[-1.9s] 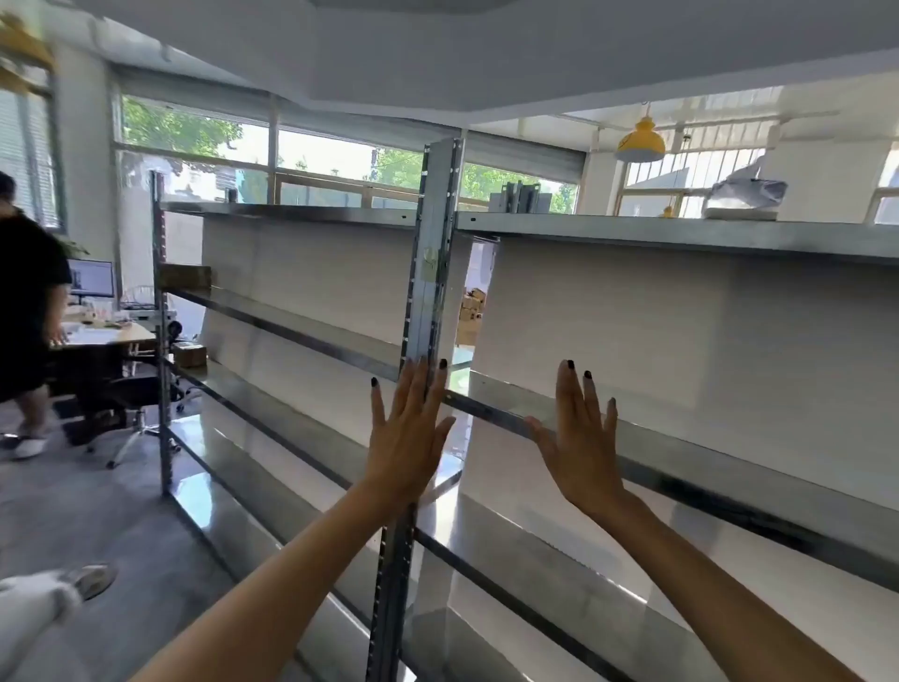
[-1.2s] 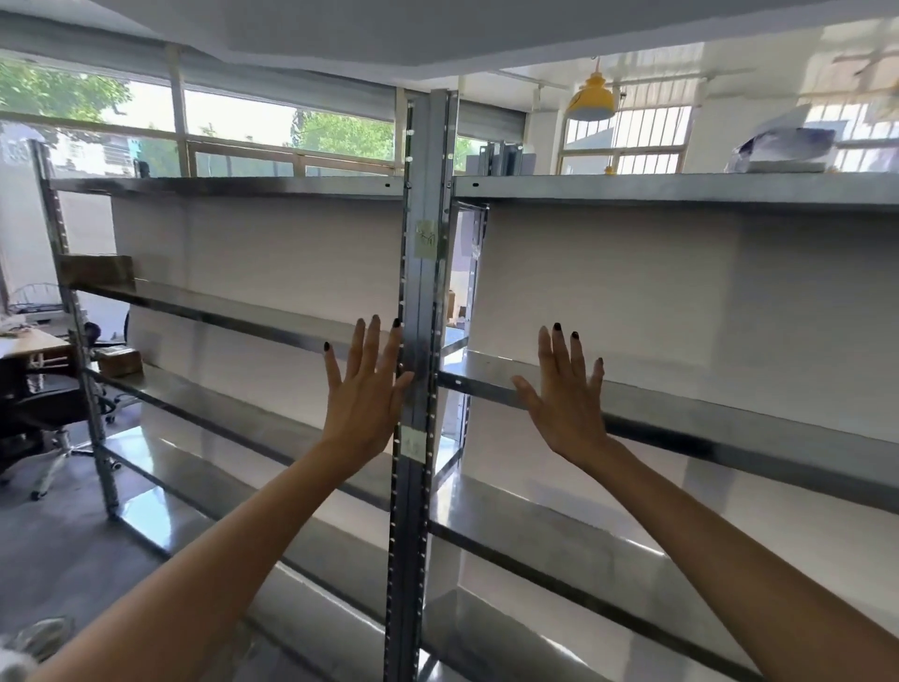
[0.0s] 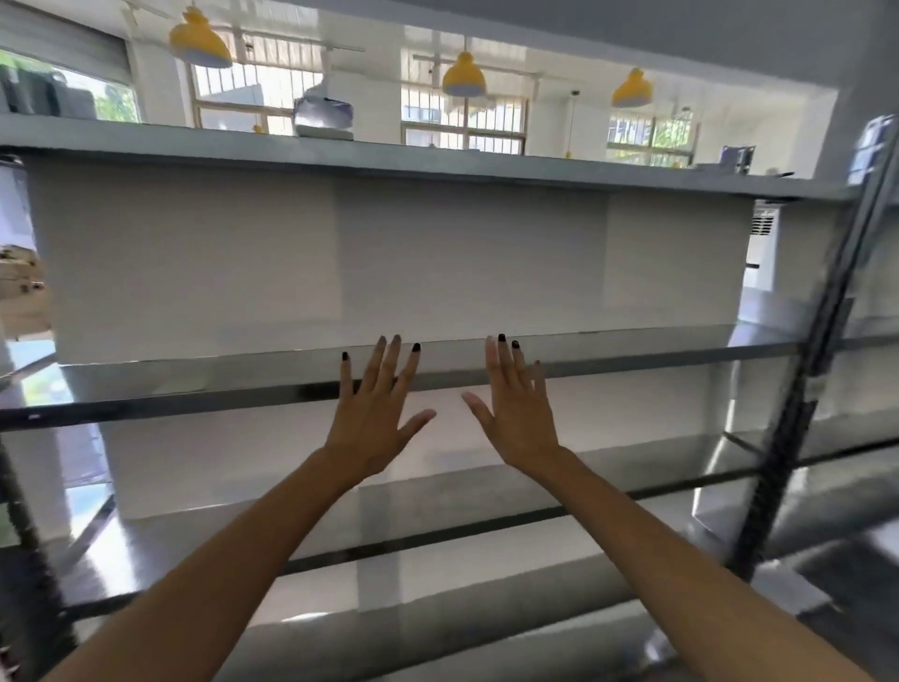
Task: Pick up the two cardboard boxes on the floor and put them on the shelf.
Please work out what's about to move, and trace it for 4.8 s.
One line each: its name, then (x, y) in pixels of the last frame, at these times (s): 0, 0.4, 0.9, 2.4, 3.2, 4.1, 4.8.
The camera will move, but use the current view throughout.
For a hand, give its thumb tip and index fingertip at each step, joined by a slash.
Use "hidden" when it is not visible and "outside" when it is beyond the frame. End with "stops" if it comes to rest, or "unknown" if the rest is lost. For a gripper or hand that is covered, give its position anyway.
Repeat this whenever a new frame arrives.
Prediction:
left hand: (433, 408)/(412, 344) (625, 418)/(595, 355) (723, 433)/(698, 376) outside outside outside outside
right hand: (465, 390)/(494, 338) (649, 421)/(673, 373) (747, 440)/(777, 403) outside outside outside outside

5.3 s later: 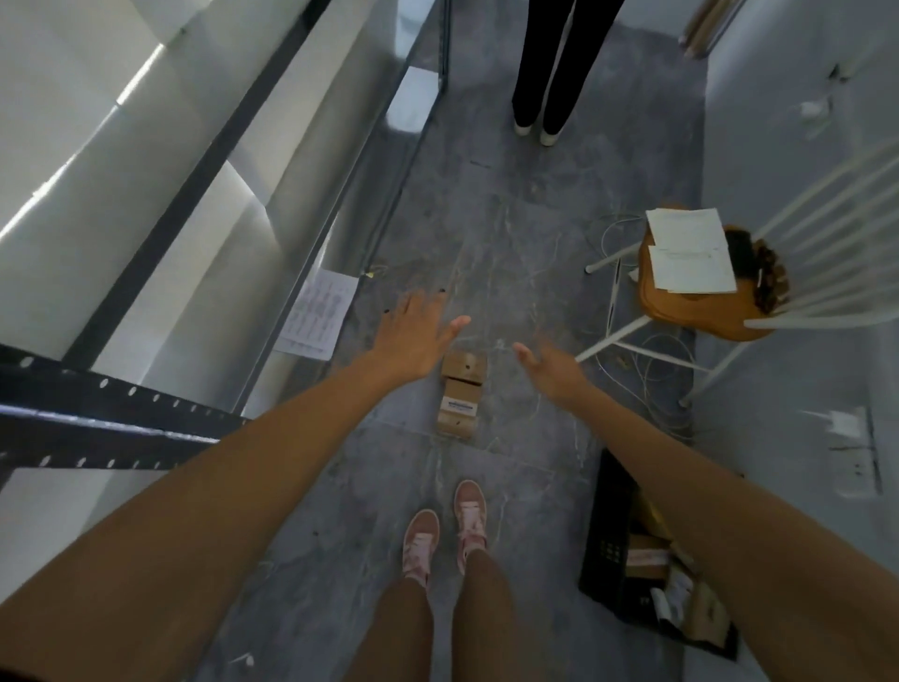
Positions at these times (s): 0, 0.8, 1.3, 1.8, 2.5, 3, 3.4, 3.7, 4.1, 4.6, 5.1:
cardboard box with white tape and green note: (459, 411) (458, 409) (461, 403) (473, 326) (450, 182) (439, 282) (107, 499) outside hidden hidden hidden
left hand: (463, 317)/(440, 293) (446, 412)/(441, 406) (438, 404)/(441, 394) (429, 323)/(442, 309) (352, 159)/(359, 142) (306, 341)/(379, 319) outside/(31, 593) unknown
right hand: (514, 341)/(524, 350) (458, 410)/(465, 411) (477, 396)/(475, 397) (509, 321)/(493, 316) (523, 177)/(492, 161) (534, 254)/(483, 240) (231, 449)/(159, 405) outside unknown

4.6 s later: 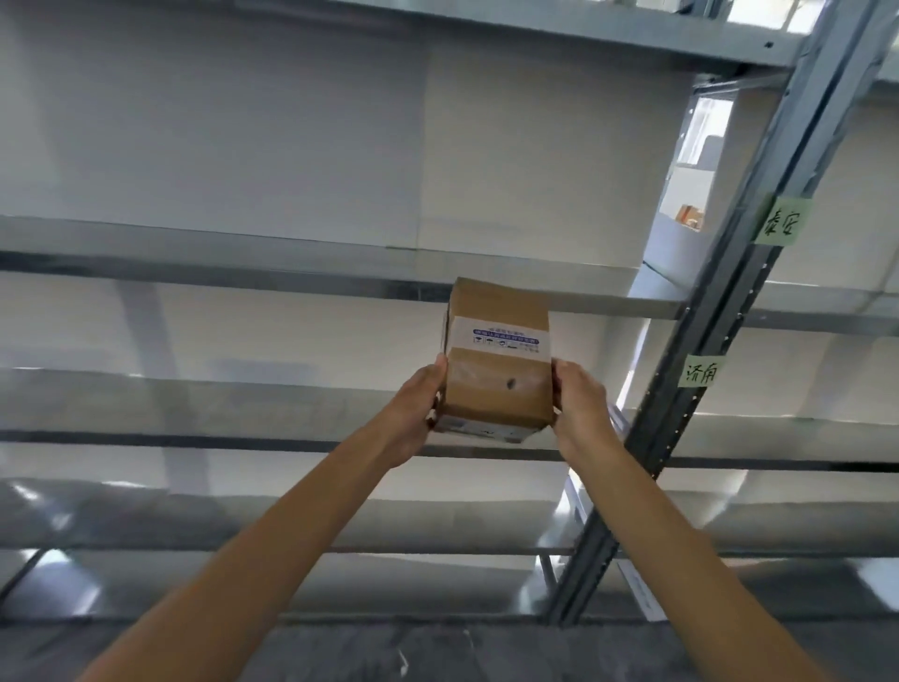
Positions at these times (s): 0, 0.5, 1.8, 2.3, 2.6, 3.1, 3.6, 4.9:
cardboard box with white tape and green note: (496, 360) (388, 319) (180, 248) (153, 224) (146, 212) (186, 213) (171, 208) (213, 238)
left hand: (444, 352)/(467, 360) (333, 316)/(358, 323) (151, 258)/(149, 251) (111, 240)/(118, 221) (99, 217)/(125, 204) (142, 247)/(178, 238) (155, 239)/(158, 231) (140, 234)/(159, 210)
right hand: (557, 361)/(537, 359) (441, 312)/(422, 310) (152, 277)/(246, 244) (163, 251)/(219, 218) (170, 241)/(215, 219) (211, 237)/(225, 221) (205, 211)/(226, 182) (263, 238)/(246, 234)

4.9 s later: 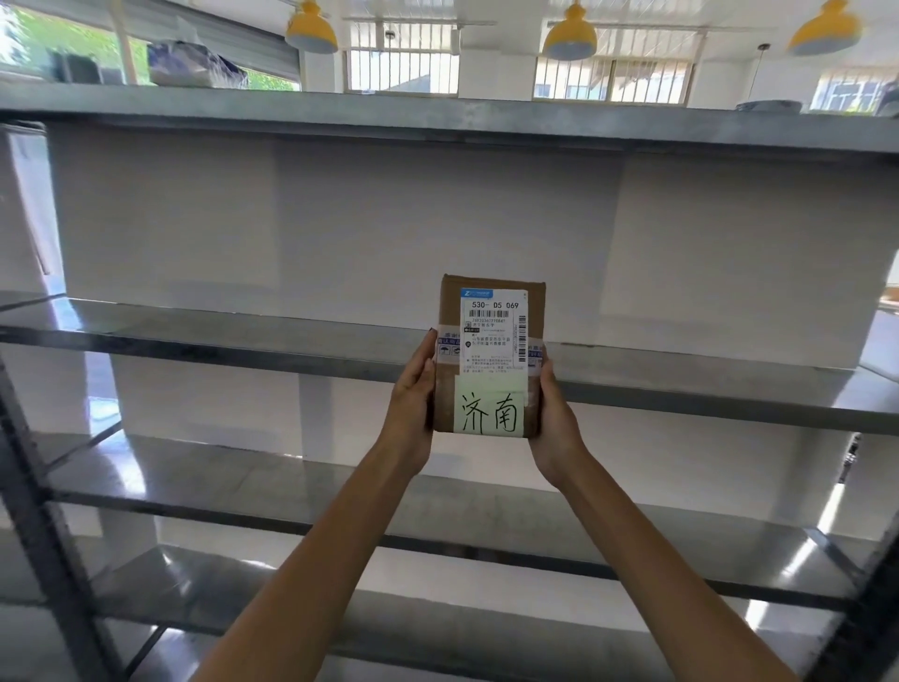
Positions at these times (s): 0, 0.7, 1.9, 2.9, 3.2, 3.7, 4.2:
cardboard box with white tape and green note: (489, 357) (499, 369) outside (6, 290) (17, 287) outside outside
left hand: (432, 356)/(440, 330) (478, 402)/(443, 344) outside outside outside outside outside
right hand: (542, 359)/(508, 351) (509, 409)/(530, 350) (28, 359)/(51, 325) (61, 272)/(60, 258) (68, 281)/(63, 256) (4, 273)/(18, 249) outside/(0, 252)

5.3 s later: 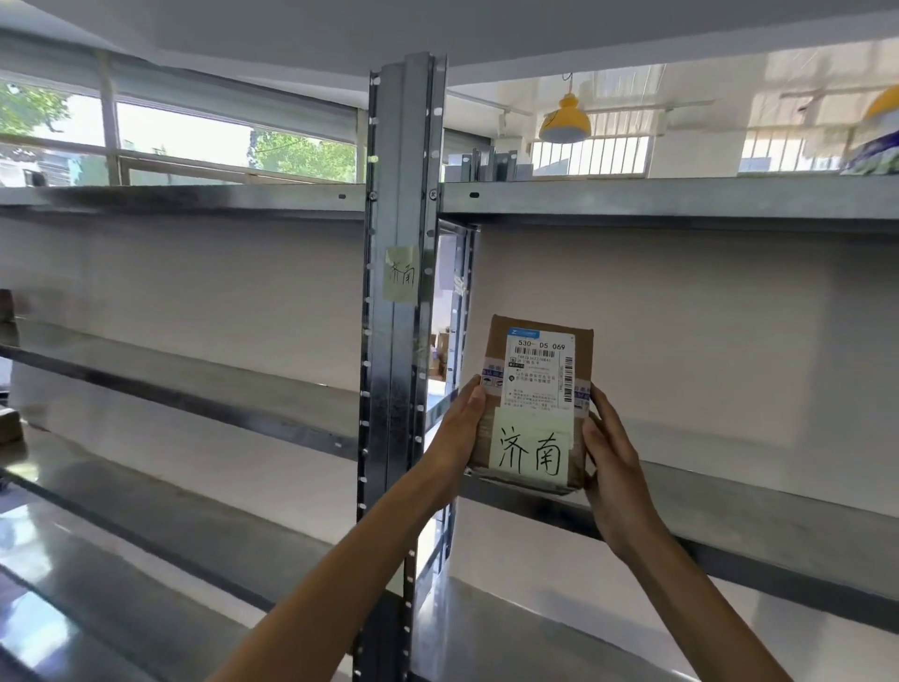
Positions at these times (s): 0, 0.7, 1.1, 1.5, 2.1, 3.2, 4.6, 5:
cardboard box with white tape and green note: (532, 404) (513, 402) (521, 401) (519, 419) (499, 430) (507, 431) stops
left hand: (486, 383)/(505, 379) (455, 391)/(466, 384) (461, 369)/(488, 383) (464, 362)/(497, 393) (468, 378)/(483, 400) (508, 368)/(514, 354) (535, 495)/(547, 459) (641, 520)/(647, 480)
right hand: (583, 418)/(582, 381) (561, 425)/(560, 389) (574, 415)/(571, 395) (572, 404)/(557, 405) (530, 411)/(522, 412) (544, 376)/(542, 365) (579, 491)/(570, 468) (695, 535)/(680, 504)

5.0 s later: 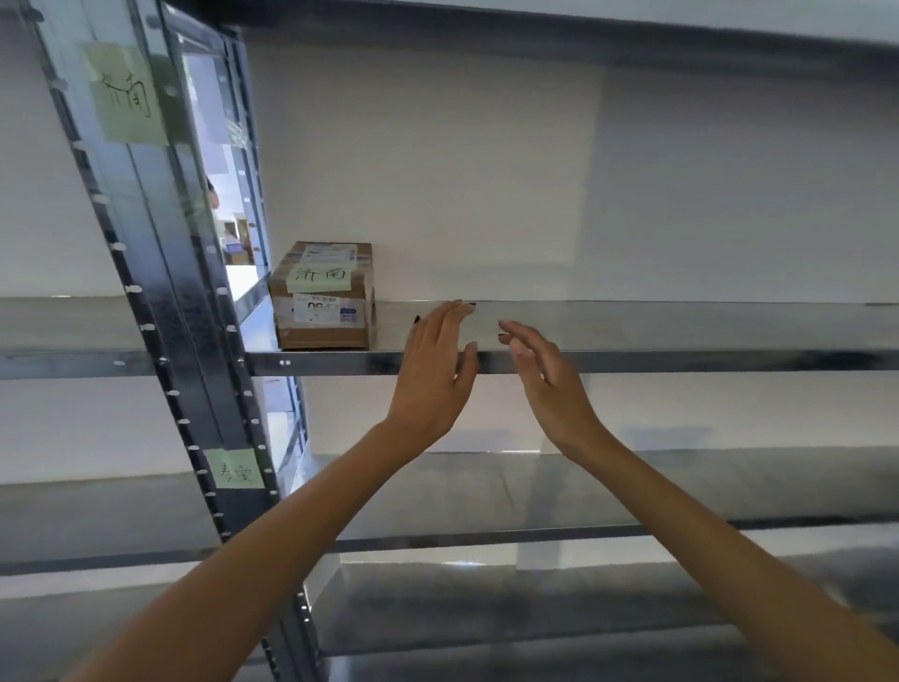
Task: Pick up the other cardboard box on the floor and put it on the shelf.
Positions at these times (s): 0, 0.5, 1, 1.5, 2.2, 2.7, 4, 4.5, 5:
left hand: (469, 342)/(471, 307) (619, 392)/(606, 343) (705, 417)/(714, 382) (864, 489)/(885, 457) outside outside outside outside outside
right hand: (511, 340)/(498, 320) (649, 397)/(653, 356) (728, 424)/(749, 383) outside outside outside outside outside outside

